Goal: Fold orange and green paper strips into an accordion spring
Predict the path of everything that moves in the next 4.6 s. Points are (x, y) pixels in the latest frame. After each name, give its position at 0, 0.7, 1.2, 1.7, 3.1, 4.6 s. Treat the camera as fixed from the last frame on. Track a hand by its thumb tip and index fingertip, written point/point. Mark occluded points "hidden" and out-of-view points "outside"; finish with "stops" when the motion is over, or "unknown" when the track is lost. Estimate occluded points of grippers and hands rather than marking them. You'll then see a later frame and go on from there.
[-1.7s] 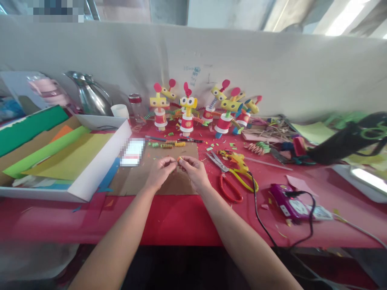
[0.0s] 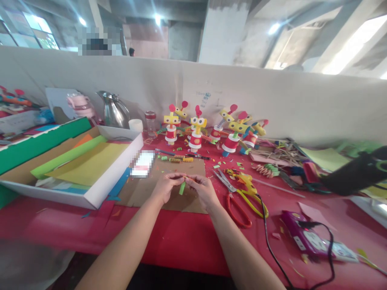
orange and green folded paper strips: (183, 183) (188, 179) (189, 179) (188, 178) (189, 175) (185, 176)

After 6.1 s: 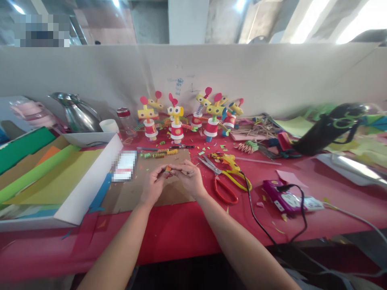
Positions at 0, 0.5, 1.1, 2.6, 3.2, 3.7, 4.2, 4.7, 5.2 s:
left hand: (170, 170)/(173, 166) (170, 171)/(171, 162) (171, 171)/(170, 165) (171, 172)/(170, 163) (171, 171)/(168, 165) (171, 170)/(168, 166) (172, 171)/(171, 167) (167, 166)/(165, 164) (172, 167)/(169, 166)
right hand: (172, 170)/(168, 165) (173, 169)/(169, 164) (169, 173)/(168, 164) (176, 170)/(169, 167) (172, 170)/(170, 166) (171, 170)/(170, 168) (173, 169)/(173, 169) (180, 162)/(179, 165) (174, 166)/(173, 166)

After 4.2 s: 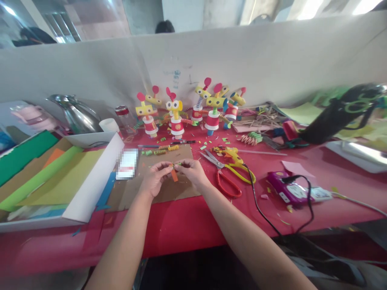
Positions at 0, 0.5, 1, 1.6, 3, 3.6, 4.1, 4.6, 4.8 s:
orange and green folded paper strips: (174, 170) (170, 163) (173, 161) (171, 162) stops
right hand: (174, 165)/(174, 165) (181, 158)/(180, 161) (175, 163)/(174, 163) (175, 165)/(173, 164) (174, 163)/(173, 162) (173, 164)/(172, 163) (171, 167)/(170, 166) stops

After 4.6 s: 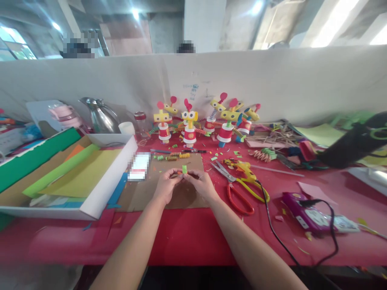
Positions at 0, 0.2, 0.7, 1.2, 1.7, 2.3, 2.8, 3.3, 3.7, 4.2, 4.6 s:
orange and green folded paper strips: (184, 172) (185, 172) (190, 169) (191, 168) (179, 160) (181, 158) stops
left hand: (185, 175)/(182, 172) (186, 175)/(184, 173) (192, 173)/(187, 170) (193, 170)/(192, 166) (179, 161)/(180, 160) (182, 159)/(182, 157) (183, 158)/(183, 157) stops
right hand: (185, 175)/(183, 175) (185, 175)/(183, 177) (189, 171)/(187, 172) (189, 169)/(188, 169) (177, 161)/(176, 163) (181, 160)/(179, 160) (183, 159)/(181, 161) (183, 159)/(181, 161) stops

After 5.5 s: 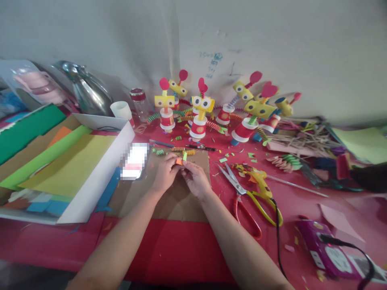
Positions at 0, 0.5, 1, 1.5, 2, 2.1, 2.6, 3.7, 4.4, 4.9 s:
left hand: (180, 163)/(186, 163) (183, 163)/(187, 162) (181, 162)/(186, 161) (187, 162)/(189, 158) (184, 159)/(184, 156) (184, 159)/(184, 156) (181, 158)/(181, 159) (183, 161)/(182, 156) (179, 158)/(177, 155) (181, 157)/(175, 154)

